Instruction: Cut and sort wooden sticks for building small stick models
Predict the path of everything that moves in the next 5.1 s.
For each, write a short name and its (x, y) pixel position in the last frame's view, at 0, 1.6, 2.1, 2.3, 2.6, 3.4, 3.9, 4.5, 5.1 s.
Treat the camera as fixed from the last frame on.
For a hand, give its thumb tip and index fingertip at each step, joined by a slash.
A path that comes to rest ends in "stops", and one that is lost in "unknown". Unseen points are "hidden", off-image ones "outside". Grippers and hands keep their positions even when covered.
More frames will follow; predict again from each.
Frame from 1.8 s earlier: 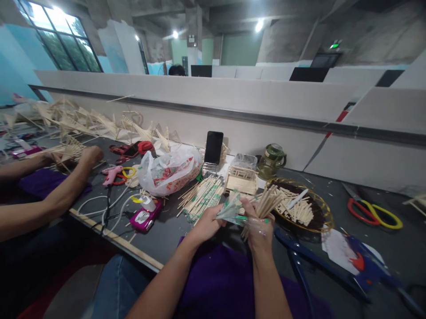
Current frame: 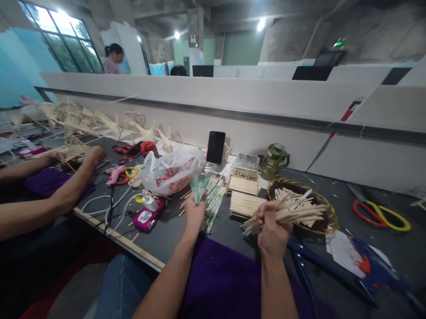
bundle of bare wooden sticks: (283, 215) (245, 207) (236, 199) (233, 196) (229, 192) (236, 193) (234, 199) (246, 198) (225, 197)
bunch of clear green-printed plastic stick wrappers: hidden (216, 198) (202, 190) (201, 191) (202, 191) (207, 193) (218, 197) (220, 198) (213, 196)
right hand: (269, 202)/(267, 211) (230, 202)/(232, 221) unknown

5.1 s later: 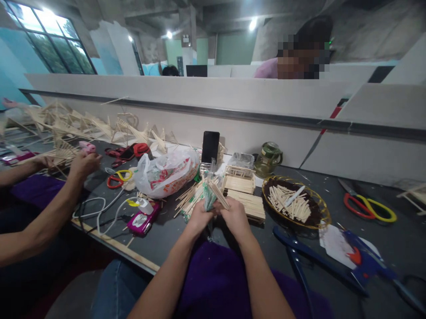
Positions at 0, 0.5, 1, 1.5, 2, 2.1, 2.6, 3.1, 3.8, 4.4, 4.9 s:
bundle of bare wooden sticks: (221, 198) (251, 195) (253, 195) (253, 195) (262, 196) (278, 197) (277, 198) (239, 201) (243, 198) (233, 196) (236, 195)
bunch of clear green-printed plastic stick wrappers: (209, 197) (214, 196) (216, 200) (219, 201) (222, 204) (222, 204) (203, 192) (212, 197) (202, 191) (204, 194) (206, 194)
left hand: (222, 213)/(220, 207) (226, 209)/(223, 209) (227, 211)/(224, 206) (229, 214)/(226, 204) (226, 218)/(227, 209) (224, 218)/(228, 209) (207, 198)/(196, 183) (209, 209)/(202, 187) (211, 199)/(199, 184) (214, 200)/(206, 186) (218, 203)/(213, 196)
right hand: (218, 205)/(214, 208) (236, 190)/(232, 191) (240, 188)/(235, 191) (237, 190)/(233, 192) (247, 189)/(241, 194) (265, 187)/(257, 191) (261, 188)/(254, 194) (225, 196)/(233, 210) (231, 191)/(231, 205) (221, 198)/(221, 200) (224, 195)/(224, 197)

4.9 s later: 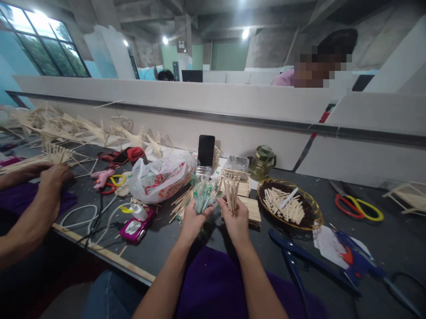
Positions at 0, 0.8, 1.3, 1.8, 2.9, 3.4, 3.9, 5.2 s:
bundle of bare wooden sticks: (232, 198) (216, 200) (256, 199) (315, 212) (235, 208) (242, 203) (251, 204) (261, 206)
bunch of clear green-printed plastic stick wrappers: (201, 198) (206, 202) (215, 206) (185, 193) (204, 196) (196, 198) (209, 205) hidden
left hand: (214, 207)/(208, 201) (218, 216)/(214, 211) (221, 219)/(220, 216) (193, 198)/(190, 192) (209, 209)/(202, 191) (209, 208)/(205, 206) (221, 223)/(215, 213) unknown
right hand: (219, 199)/(219, 201) (213, 211)/(211, 210) (241, 190)/(243, 195) (304, 196)/(294, 199) (218, 203)/(225, 217) (229, 194)/(228, 201) (240, 191)/(243, 185) (247, 191)/(244, 193)

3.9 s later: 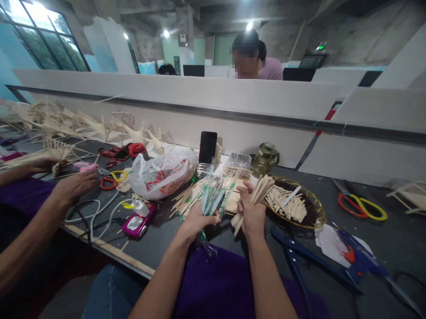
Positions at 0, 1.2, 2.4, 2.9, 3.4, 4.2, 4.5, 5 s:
bundle of bare wooden sticks: (254, 201) (263, 204) (236, 201) (242, 201) (235, 203) (255, 201) (306, 210) (258, 202)
bunch of clear green-printed plastic stick wrappers: (210, 202) hidden (209, 199) (198, 195) (207, 196) stops
right hand: (242, 188)/(245, 183) (249, 188)/(246, 191) (223, 197)/(230, 211) (228, 192)/(227, 188) (218, 201)/(218, 202) (240, 189)/(243, 191) (291, 191)/(287, 193) (244, 191)/(248, 197)

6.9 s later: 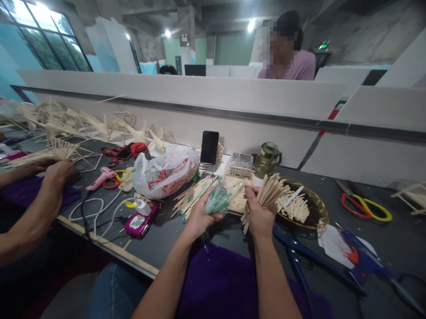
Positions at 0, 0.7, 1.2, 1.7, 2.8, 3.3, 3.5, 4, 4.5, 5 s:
bundle of bare wooden sticks: hidden (326, 217) (268, 199) (239, 205) hidden (226, 200) (240, 200) (285, 200) (309, 204) (238, 203)
bunch of clear green-printed plastic stick wrappers: (218, 200) (204, 192) (205, 193) (205, 194) (213, 200) (207, 198) (212, 197) (220, 202) (176, 188) (207, 193)
left hand: (223, 216)/(217, 192) (204, 201)/(199, 186) (204, 206)/(194, 184) (201, 207)/(194, 186) (223, 213)/(216, 196) (219, 213)/(213, 200) (221, 213)/(215, 198) (220, 217)/(219, 200) (189, 192)/(187, 190) (203, 207)/(200, 187)

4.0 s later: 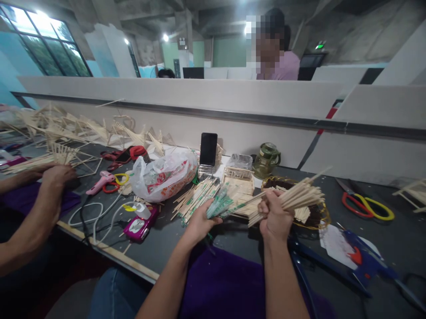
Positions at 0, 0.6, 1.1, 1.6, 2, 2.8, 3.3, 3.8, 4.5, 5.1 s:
bundle of bare wooden sticks: (285, 201) (310, 204) (238, 205) (235, 211) (244, 210) (226, 205) (259, 205) (263, 208) (288, 209) (286, 207)
bunch of clear green-printed plastic stick wrappers: (220, 205) (175, 191) (207, 195) (206, 196) (195, 194) (211, 204) (218, 204) (215, 202) (211, 199) (193, 191)
left hand: (220, 219)/(219, 202) (189, 195)/(187, 193) (203, 210)/(200, 189) (201, 209)/(196, 188) (206, 202)/(195, 189) (223, 218)/(218, 202) (223, 220)/(221, 202) unknown
right hand: (268, 189)/(272, 193) (298, 190)/(297, 191) (228, 199)/(229, 197) (220, 204)/(225, 217) (234, 195)/(235, 196) (219, 205)/(221, 214) (248, 191)/(248, 191) (253, 189)/(256, 192) (281, 188)/(277, 192) (283, 189)/(283, 196)

